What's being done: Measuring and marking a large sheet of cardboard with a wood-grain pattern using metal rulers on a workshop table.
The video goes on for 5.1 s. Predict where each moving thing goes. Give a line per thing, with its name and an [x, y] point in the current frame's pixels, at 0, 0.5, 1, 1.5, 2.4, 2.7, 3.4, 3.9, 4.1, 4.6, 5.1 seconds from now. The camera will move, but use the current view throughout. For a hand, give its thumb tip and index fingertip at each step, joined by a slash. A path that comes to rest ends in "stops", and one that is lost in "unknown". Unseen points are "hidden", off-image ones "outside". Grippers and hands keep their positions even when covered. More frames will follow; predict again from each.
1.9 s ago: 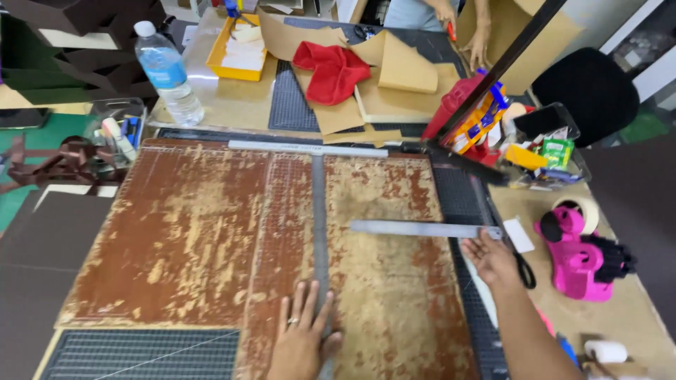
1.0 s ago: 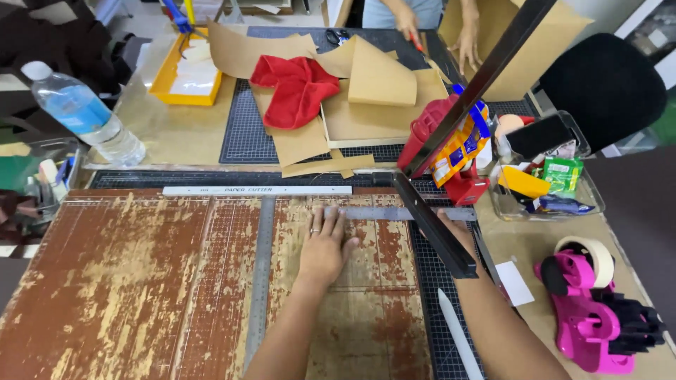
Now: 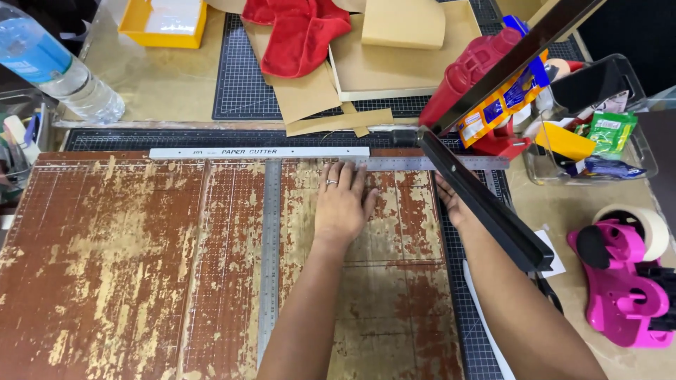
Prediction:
right hand: [460, 167]/[449, 164] [443, 171]/[438, 174] [449, 170]/[442, 169] stops

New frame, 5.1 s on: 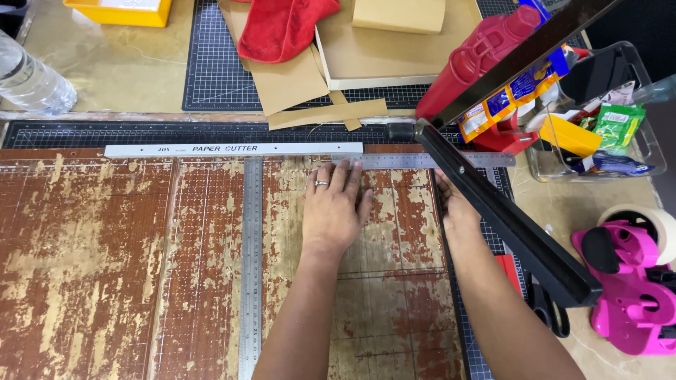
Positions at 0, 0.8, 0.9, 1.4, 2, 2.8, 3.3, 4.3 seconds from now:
long steel ruler: [251, 283] [251, 283] [251, 283] [251, 283] [251, 283] [251, 283] [264, 294] [327, 299]
left hand: [370, 194]/[359, 167] [370, 193]/[358, 166] [370, 194]/[358, 166] [369, 193]/[359, 167] [365, 190]/[361, 166] [362, 197]/[361, 168] [311, 309]/[275, 272] [383, 303]/[342, 266]
right hand: [444, 170]/[439, 168] [446, 171]/[439, 167] [450, 174]/[442, 167] [389, 198]/[372, 174] [372, 188]/[366, 165] [378, 190]/[366, 167] [376, 192]/[365, 163] [373, 186]/[365, 162]

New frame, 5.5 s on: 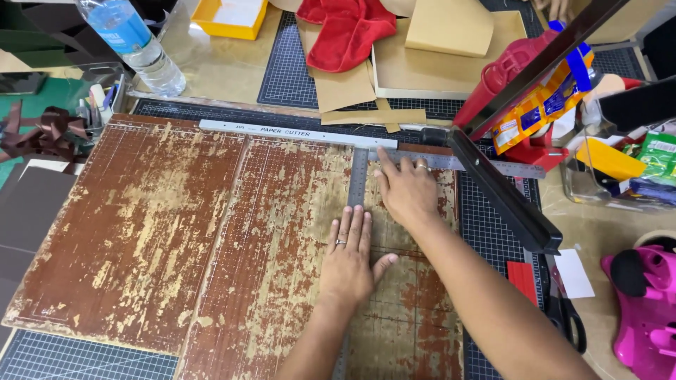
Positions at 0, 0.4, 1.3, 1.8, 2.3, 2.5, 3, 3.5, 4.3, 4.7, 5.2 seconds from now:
short steel ruler: [454, 163] [456, 162] [453, 162] [455, 176] [452, 211] stops
long steel ruler: [350, 266] [350, 264] [346, 267] [344, 271] [340, 268] [338, 269] [334, 269] [328, 258] [332, 260] [336, 266] [345, 271]
pink tape dispenser with black wheel: [646, 308] [646, 308] [646, 308] [646, 308] [646, 308] [646, 308] [663, 315] [644, 312] stops
small piece of masking tape: hidden hidden hidden hidden hidden hidden hidden hidden outside outside [488, 280]
left hand: [400, 260]/[369, 216] [391, 250]/[368, 215] [357, 221]/[363, 206] [360, 217]/[363, 207] [353, 214]/[362, 203] [352, 217]/[362, 204] [348, 220]/[362, 203] [347, 218]/[361, 201] [347, 219]/[360, 202] [352, 217]/[361, 204] [353, 218]/[363, 200]
right hand: [379, 174]/[381, 153] [381, 174]/[385, 157] [380, 177]/[383, 157] [385, 189]/[386, 171] [392, 246]/[392, 219] [544, 324]/[547, 327] outside outside outside outside [506, 291]/[500, 282]

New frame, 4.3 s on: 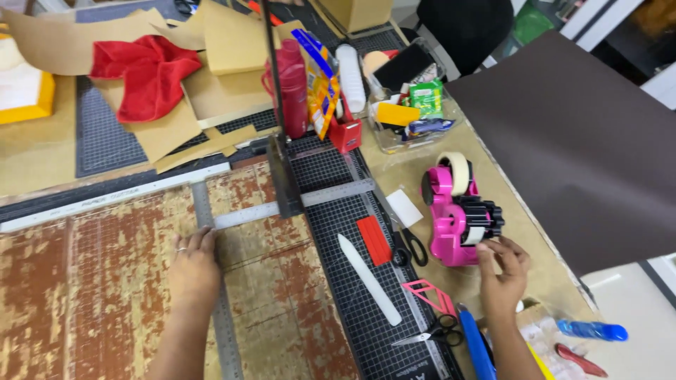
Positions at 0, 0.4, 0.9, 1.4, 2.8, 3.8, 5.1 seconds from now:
long steel ruler: [219, 293] [223, 297] [230, 298] [233, 293] stops
small piece of masking tape: [475, 235] [477, 232] [328, 246] [210, 184] [202, 183] [209, 180] [194, 184]
right hand: [481, 247]/[484, 243] [478, 238]/[488, 231] [340, 250]/[335, 244] [207, 178]/[195, 165] [200, 179]/[205, 159] [211, 182]/[216, 166] [210, 198]/[187, 197]

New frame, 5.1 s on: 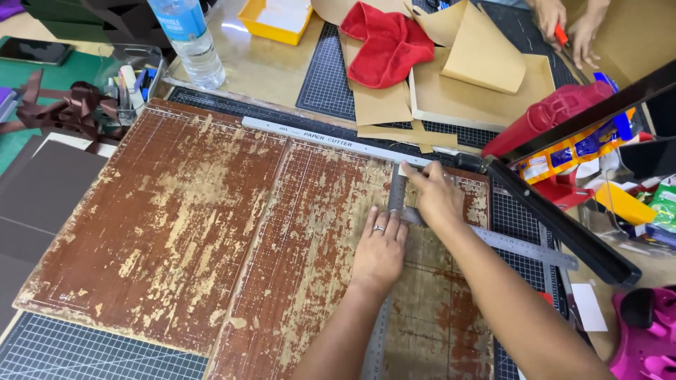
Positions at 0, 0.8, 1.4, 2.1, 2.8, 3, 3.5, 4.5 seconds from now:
short steel ruler: [488, 237] [488, 237] [488, 237] [493, 241] [519, 347] outside outside outside
long steel ruler: [383, 287] [383, 291] [383, 289] [383, 288] [375, 317] [375, 317] [372, 350] [373, 364]
left hand: [401, 243]/[403, 226] [401, 241]/[403, 224] [402, 242]/[404, 224] [399, 242]/[403, 223] [377, 261]/[393, 243] [362, 351]/[369, 324] outside outside
right hand: [416, 192]/[393, 178] [436, 196]/[417, 178] [432, 194]/[415, 179] [460, 203]/[454, 186] [512, 332]/[514, 316] outside outside outside

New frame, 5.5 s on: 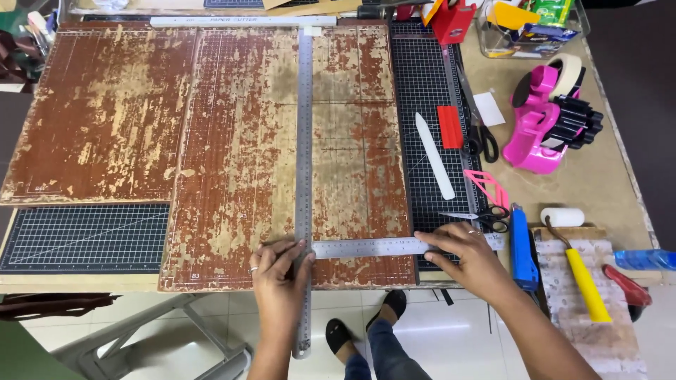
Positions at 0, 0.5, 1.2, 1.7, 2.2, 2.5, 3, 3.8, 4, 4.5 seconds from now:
left hand: [314, 257]/[304, 243] [315, 259]/[305, 244] [314, 259]/[304, 244] [314, 258]/[304, 244] [314, 258]/[305, 245] [314, 258]/[304, 245] [315, 258]/[307, 248] [318, 275]/[311, 255] stops
right hand: [430, 257]/[417, 232] [427, 258]/[417, 234] [427, 257]/[417, 234] [427, 257]/[417, 235] [427, 257]/[417, 235] [426, 257]/[417, 235] [425, 256]/[416, 235] [421, 257]/[415, 235] [443, 241]/[444, 211] [623, 106]/[600, 107]

